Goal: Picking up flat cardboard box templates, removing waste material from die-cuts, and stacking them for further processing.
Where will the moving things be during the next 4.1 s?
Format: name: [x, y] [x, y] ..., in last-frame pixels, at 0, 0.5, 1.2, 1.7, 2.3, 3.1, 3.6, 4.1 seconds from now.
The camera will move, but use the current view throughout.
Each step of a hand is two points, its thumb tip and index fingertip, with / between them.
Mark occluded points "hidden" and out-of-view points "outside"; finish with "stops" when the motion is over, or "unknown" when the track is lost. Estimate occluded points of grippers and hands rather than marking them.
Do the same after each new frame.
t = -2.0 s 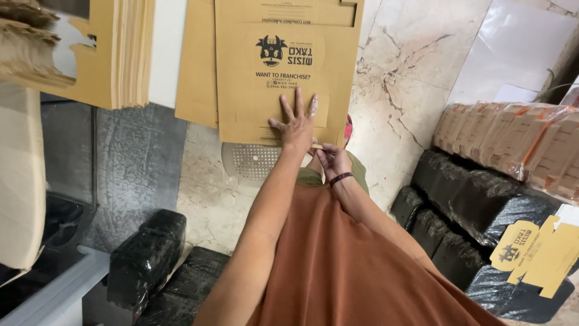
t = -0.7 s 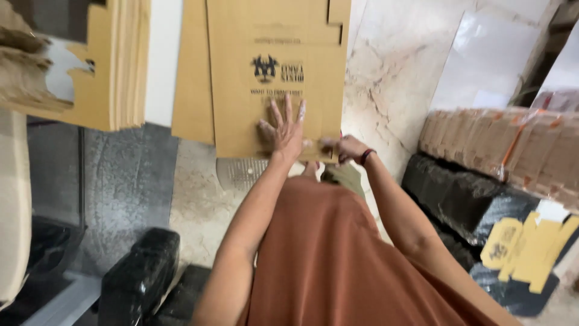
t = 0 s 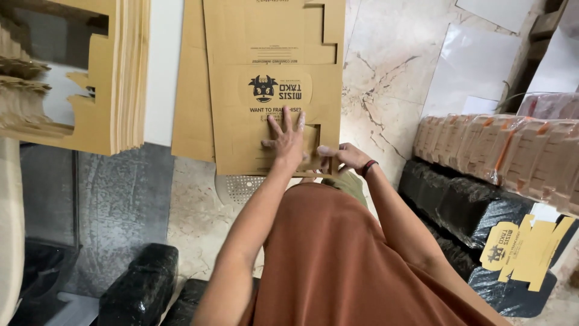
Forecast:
left hand: [304, 157]/[302, 113] [310, 114]/[297, 82] [312, 115]/[299, 80] [311, 119]/[299, 81] [312, 118]/[298, 80] [310, 110]/[296, 81] [313, 115]/[296, 78] [313, 117]/[296, 78]
right hand: [317, 150]/[323, 163] [318, 116]/[319, 128] [319, 118]/[316, 124] [308, 113]/[311, 130] [311, 120]/[313, 132] [318, 112]/[327, 122] [312, 116]/[320, 124] [315, 118]/[322, 125]

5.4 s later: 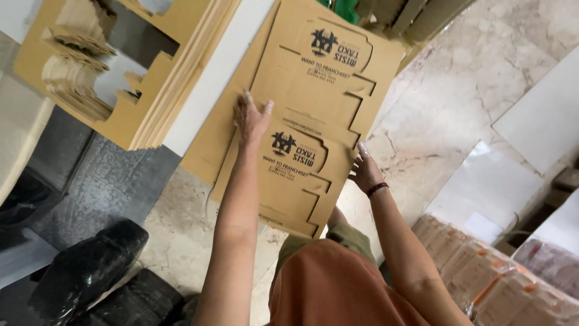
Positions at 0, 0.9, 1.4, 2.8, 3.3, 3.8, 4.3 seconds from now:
large die-cut printed cardboard sheet: [303, 122] [388, 113] [252, 150] [301, 132] [306, 145] [306, 144] [297, 142]
flat cardboard box template: hidden hidden hidden [210, 117] [199, 126] [279, 79] outside
left hand: [271, 102]/[244, 89] [335, 170]/[329, 154] [303, 217]/[305, 208] [345, 174]/[322, 171] [367, 192]/[354, 185] [358, 191]/[340, 186] [356, 164]/[352, 164]
right hand: [358, 140]/[353, 147] [454, 138]/[447, 136] [314, 168]/[294, 137] [251, 100]/[238, 77] [219, 83]/[216, 86] unknown

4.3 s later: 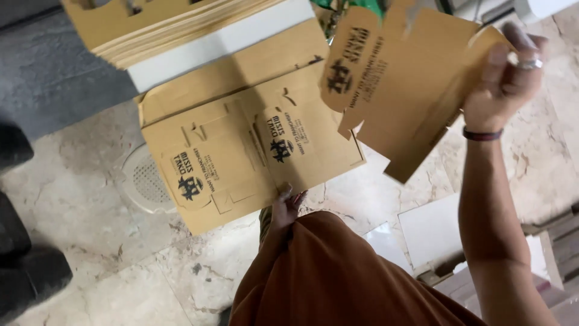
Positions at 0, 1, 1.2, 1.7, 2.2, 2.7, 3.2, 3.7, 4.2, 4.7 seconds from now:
large die-cut printed cardboard sheet: [253, 145] [245, 126] stops
flat cardboard box template: [412, 86] [468, 107] [436, 101] [447, 77] [438, 68] [448, 62] [457, 63] [465, 50] [439, 61] [432, 59]
left hand: [292, 188]/[288, 187] [440, 136]/[426, 121] [428, 113]/[417, 111] [434, 85]/[420, 85] [411, 86]/[391, 77] [432, 81]/[409, 71] [420, 98]/[405, 87] [411, 80]/[407, 63] [418, 85]/[392, 84] [399, 93]/[387, 94]
right hand: [501, 47]/[505, 27] [463, 92]/[448, 76] [437, 65]/[436, 50] [475, 92]/[485, 84] [476, 75]/[484, 64] [476, 78]/[481, 76] [508, 74]/[512, 76] [519, 47]/[519, 49] [477, 71]/[473, 77] [479, 74]/[480, 83]

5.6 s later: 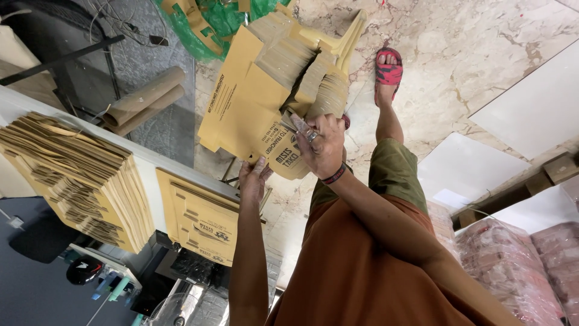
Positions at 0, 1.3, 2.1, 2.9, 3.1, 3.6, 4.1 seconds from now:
right hand: [297, 129]/[310, 144] [295, 132]/[300, 138] [299, 107]/[308, 93] [296, 123]/[300, 108] [297, 125]/[300, 111] [299, 126]/[298, 117] [295, 135]/[302, 108]

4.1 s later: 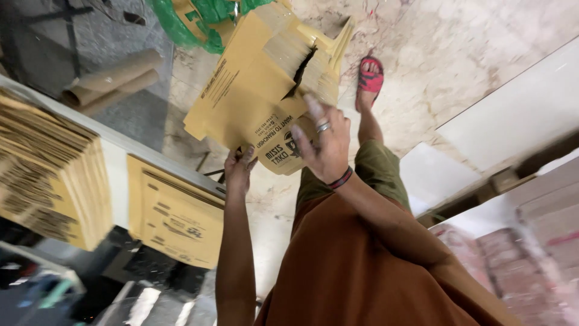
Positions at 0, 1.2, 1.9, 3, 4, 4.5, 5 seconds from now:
flat cardboard box template: [244, 100] [245, 108] [251, 104] [238, 109] [235, 110] stops
left hand: [253, 147]/[247, 145] [245, 161]/[244, 152] [249, 160]/[243, 157] [254, 169]/[248, 163] [251, 177]/[246, 171] [246, 179]/[247, 174] [241, 180]/[243, 177]
right hand: [295, 124]/[306, 96] [284, 86]/[301, 70] [303, 64]/[310, 50] [286, 77]/[303, 76] [289, 71]/[305, 68] stops

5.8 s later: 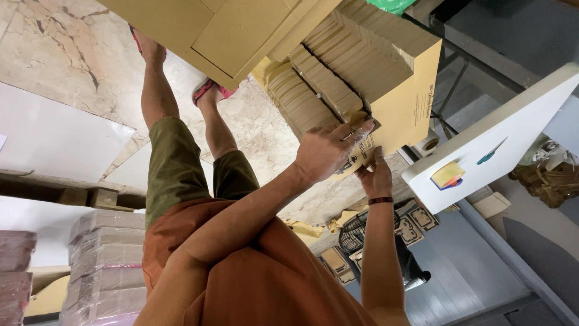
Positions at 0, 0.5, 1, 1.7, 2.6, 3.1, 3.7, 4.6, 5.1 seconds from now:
left hand: [350, 138]/[368, 128] [353, 136]/[369, 129] [353, 139]/[363, 136] [355, 141]/[363, 141] [358, 143]/[370, 141] [359, 151]/[357, 156] [362, 137]/[353, 89] [358, 161]/[388, 122] [360, 166]/[389, 130]
right hand: [380, 148]/[371, 150] [380, 148]/[370, 150] [380, 149]/[370, 151] [380, 149]/[370, 150] [380, 149]/[370, 151] [380, 153]/[373, 153] [383, 148]/[373, 154] [356, 150]/[356, 143] [354, 157]/[353, 133]

